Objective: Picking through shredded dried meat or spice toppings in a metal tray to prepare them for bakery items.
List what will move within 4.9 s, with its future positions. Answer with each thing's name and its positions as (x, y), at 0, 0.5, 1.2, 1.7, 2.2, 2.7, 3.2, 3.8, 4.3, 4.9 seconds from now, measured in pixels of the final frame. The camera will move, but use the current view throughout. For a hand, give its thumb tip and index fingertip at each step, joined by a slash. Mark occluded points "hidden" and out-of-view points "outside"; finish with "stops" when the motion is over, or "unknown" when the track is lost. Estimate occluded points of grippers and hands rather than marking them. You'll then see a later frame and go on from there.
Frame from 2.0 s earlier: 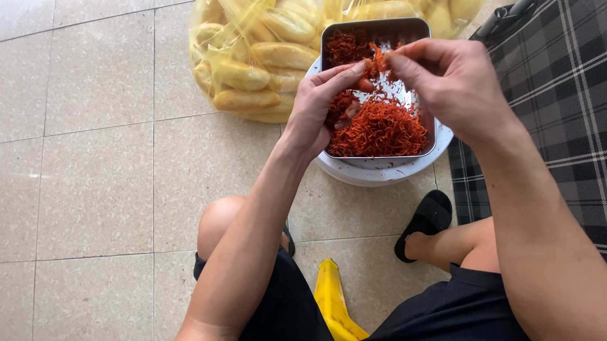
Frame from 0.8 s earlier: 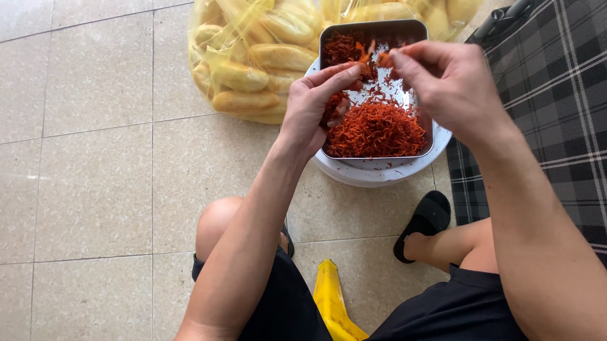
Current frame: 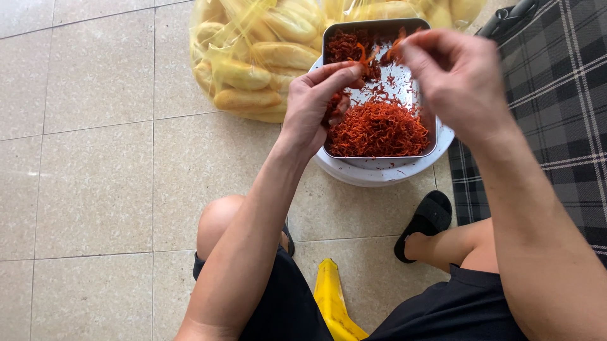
clump of red shredded dried meat: (366, 64) (370, 63) (371, 60) (361, 59) (370, 64) (362, 60) (372, 67) (355, 65) (371, 71) (355, 60)
left hand: (352, 71)/(357, 64) (355, 72)/(363, 68) (353, 66)/(360, 62) (343, 64)/(347, 62) (355, 69)/(364, 65) (348, 68)/(354, 66) (362, 78)/(363, 72) (345, 67)/(350, 65) (361, 80)/(363, 75) (342, 66)/(348, 64)
right hand: (405, 52)/(399, 53) (382, 74)/(381, 67) (392, 67)/(390, 61) (398, 61)/(397, 53) (386, 73)/(385, 65) (397, 62)/(396, 56) (383, 78)/(384, 69) (415, 51)/(415, 46) (383, 81)/(385, 74) (417, 54)/(416, 47)

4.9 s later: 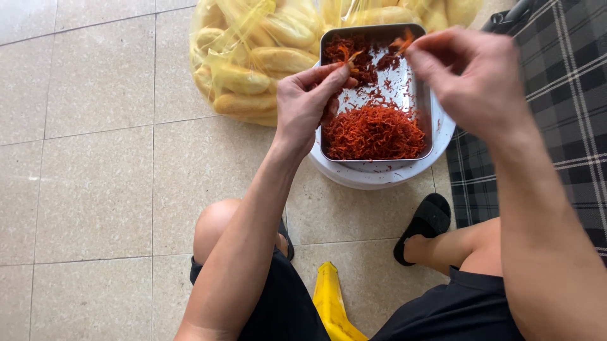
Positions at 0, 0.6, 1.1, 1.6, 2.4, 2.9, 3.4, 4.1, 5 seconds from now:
clump of red shredded dried meat: (353, 63) (370, 71) (370, 73) (377, 72) (367, 73) (373, 75) stops
left hand: (340, 69)/(347, 67) (363, 84)/(367, 77) (355, 78)/(365, 76) (353, 75)/(365, 77) (352, 70)/(363, 80) (361, 74)/(372, 86) (359, 76)/(369, 78) (361, 81)/(365, 78) (358, 81)/(363, 75)
right hand: (414, 57)/(412, 50) (380, 68)/(377, 65) (383, 68)/(381, 67) (412, 48)/(406, 49) (400, 61)/(394, 54) (378, 78)/(375, 75) (390, 72)/(386, 68) (386, 81)/(382, 73) (387, 76)/(387, 71)

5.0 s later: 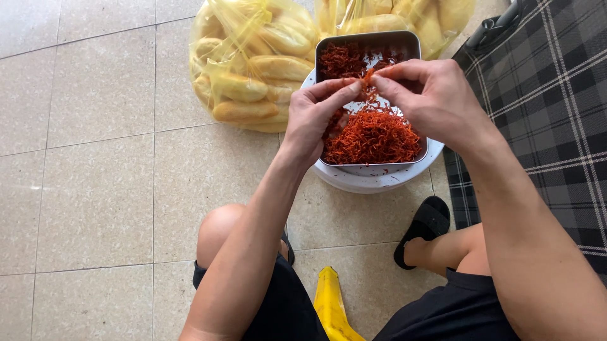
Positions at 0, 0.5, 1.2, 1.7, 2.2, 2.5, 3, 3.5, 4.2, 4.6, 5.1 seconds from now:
clump of red shredded dried meat: (367, 81) (365, 78) (366, 106) (362, 112) (357, 111) (365, 103) (358, 96) (355, 100) (341, 124) (343, 103) (356, 89)
left hand: (352, 87)/(357, 81) (347, 86)/(352, 81) (362, 108)/(357, 106) (351, 93)/(355, 105) (347, 97)/(351, 107) (360, 108)/(364, 111) (352, 98)/(358, 101) (349, 103)/(355, 101) (343, 134)/(342, 134) (339, 106)/(342, 107) (348, 94)/(353, 89)
right hand: (380, 82)/(380, 77) (389, 75)/(387, 72) (383, 101)/(393, 95) (374, 116)/(377, 106) (368, 113)/(373, 107) (376, 97)/(378, 93) (370, 98)/(365, 89) (374, 97)/(362, 95) (344, 121)/(348, 120) (353, 104)/(355, 101) (365, 92)/(368, 85)

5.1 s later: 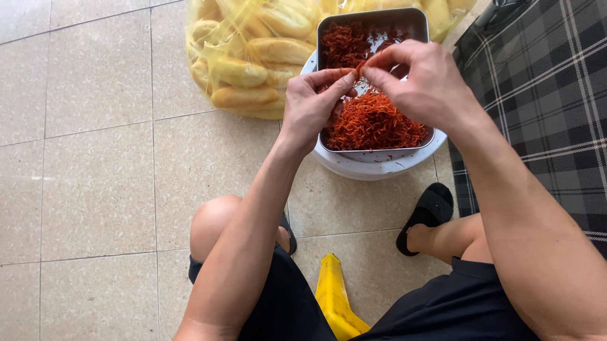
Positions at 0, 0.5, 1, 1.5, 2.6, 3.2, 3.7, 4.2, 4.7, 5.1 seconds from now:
clump of red shredded dried meat: (359, 71) (368, 74) (355, 65) (363, 56) (369, 56) (362, 57) (369, 64) stops
left hand: (350, 76)/(355, 72) (360, 78)/(369, 76) (345, 73)/(352, 69) (351, 64)/(362, 61) (356, 62)/(366, 61) (351, 65)/(356, 60) (362, 71)/(368, 64) (358, 67)/(368, 66) (356, 66)/(366, 64) (361, 70)/(370, 68)
right hand: (369, 74)/(372, 67) (375, 66)/(377, 70) (364, 61)/(365, 67) (374, 59)/(372, 51) (380, 44)/(376, 55) (387, 41)/(382, 51) (372, 56)/(373, 60) (380, 52)/(376, 59) (382, 59)/(378, 54) (376, 56)/(377, 63)

